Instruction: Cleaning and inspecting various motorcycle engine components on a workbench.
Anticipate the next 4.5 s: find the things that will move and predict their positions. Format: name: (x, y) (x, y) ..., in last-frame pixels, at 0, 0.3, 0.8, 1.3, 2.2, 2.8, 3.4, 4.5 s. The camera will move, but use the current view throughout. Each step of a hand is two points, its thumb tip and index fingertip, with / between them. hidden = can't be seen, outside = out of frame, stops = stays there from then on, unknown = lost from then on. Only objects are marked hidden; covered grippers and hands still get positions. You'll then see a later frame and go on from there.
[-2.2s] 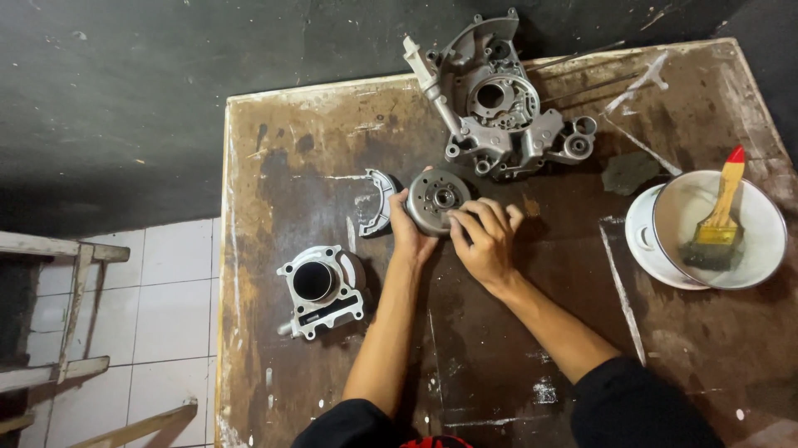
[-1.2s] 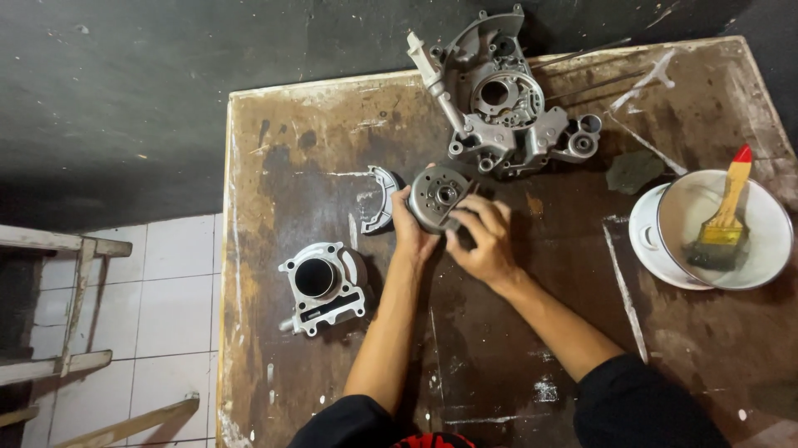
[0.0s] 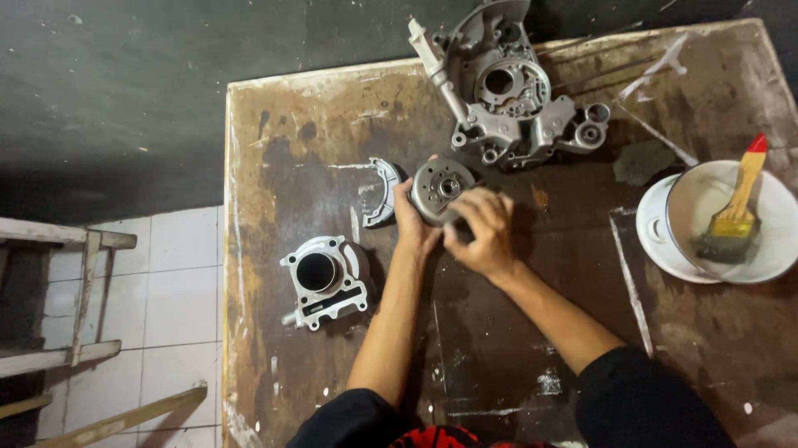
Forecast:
small dark piece of sandpaper: (461, 214) (466, 204) (471, 197) (473, 195) (458, 201) stops
right hand: (449, 223)/(455, 205) (455, 221)/(459, 203) (454, 214)/(461, 192) (454, 211)/(467, 184) (441, 216)/(448, 188) (443, 218)/(451, 185) (437, 235)/(444, 205) (438, 224)/(453, 184)

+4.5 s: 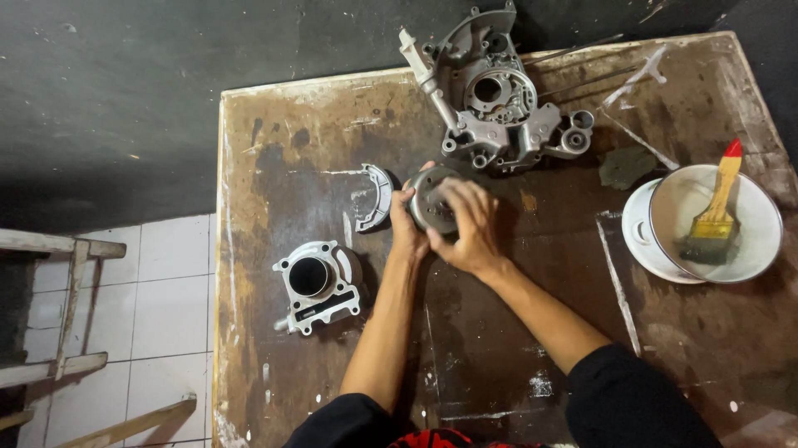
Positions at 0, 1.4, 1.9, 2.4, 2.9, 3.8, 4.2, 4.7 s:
right hand: (429, 228)/(443, 189) (429, 234)/(432, 209) (433, 236)/(436, 216) (442, 209)/(447, 186) (431, 237)/(430, 213) (426, 237)/(430, 208) (438, 220)/(441, 196) (436, 220)/(443, 189)

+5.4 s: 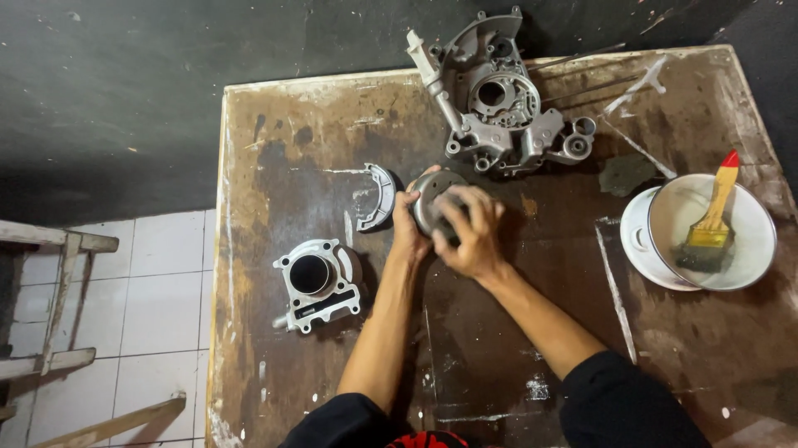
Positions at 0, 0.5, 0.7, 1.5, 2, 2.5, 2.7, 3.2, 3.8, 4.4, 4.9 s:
right hand: (433, 231)/(441, 203) (442, 221)/(453, 189) (429, 236)/(435, 205) (428, 242)/(436, 209) (430, 237)/(442, 207) (434, 228)/(446, 196) (432, 237)/(441, 212) (436, 228)/(446, 198) (433, 237)/(443, 196) (438, 227)/(448, 192) (427, 240)/(437, 208)

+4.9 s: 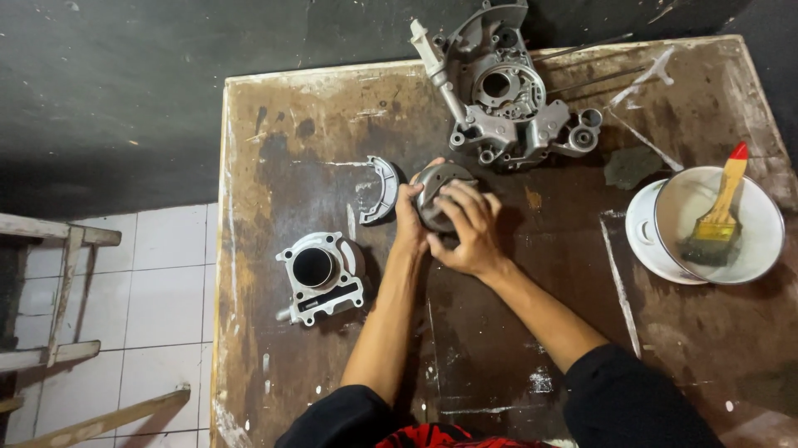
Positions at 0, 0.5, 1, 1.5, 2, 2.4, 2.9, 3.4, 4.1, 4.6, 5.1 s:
small dark piece of sandpaper: (445, 203) (452, 202) (460, 193) (456, 198) (453, 198) (459, 192) (452, 199) (457, 197) (449, 206) (457, 205) (457, 205)
right hand: (429, 233)/(439, 200) (432, 230)/(446, 193) (432, 230)/(452, 185) (429, 230)/(447, 192) (430, 231)/(442, 196) (431, 227)/(447, 189) (432, 232)/(443, 202) (431, 236)/(446, 197) (433, 237)/(438, 212) (445, 216)/(453, 189) (445, 211)/(453, 187)

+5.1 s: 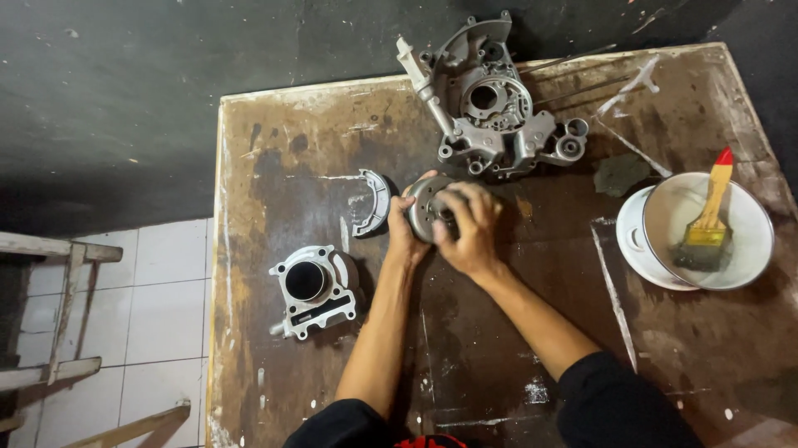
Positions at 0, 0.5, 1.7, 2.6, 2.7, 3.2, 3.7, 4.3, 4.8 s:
small dark piece of sandpaper: (448, 214) (438, 212) (441, 213) (441, 215) (453, 213) (449, 217) (461, 208) (710, 183) (705, 187)
right hand: (436, 220)/(443, 197) (425, 236)/(430, 209) (427, 234)/(434, 204) (426, 234)/(434, 205) (438, 220)/(450, 192) (432, 224)/(443, 195) (456, 204)/(454, 196) (708, 190)/(725, 181) (666, 211)/(657, 213)

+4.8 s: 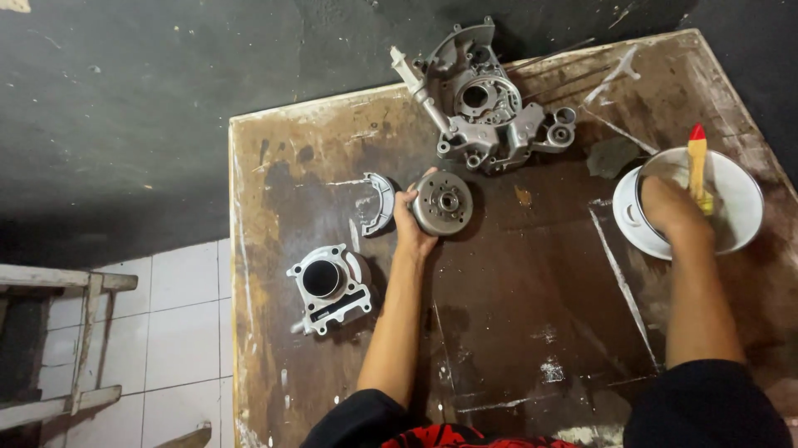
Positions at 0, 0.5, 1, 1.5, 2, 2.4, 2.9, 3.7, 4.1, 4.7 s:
small dark piece of sandpaper: (691, 165) (687, 169) (682, 173) (689, 170) (458, 199) (434, 212) (438, 208) (443, 198) stops
right hand: (658, 194)/(650, 197) (655, 188)/(653, 186) (653, 173)/(665, 170) (675, 155)/(683, 157) (459, 201)/(456, 185) (432, 237)/(437, 196) (431, 227)/(441, 188) (427, 227)/(437, 188) (430, 234)/(442, 190) (424, 241)/(438, 193)

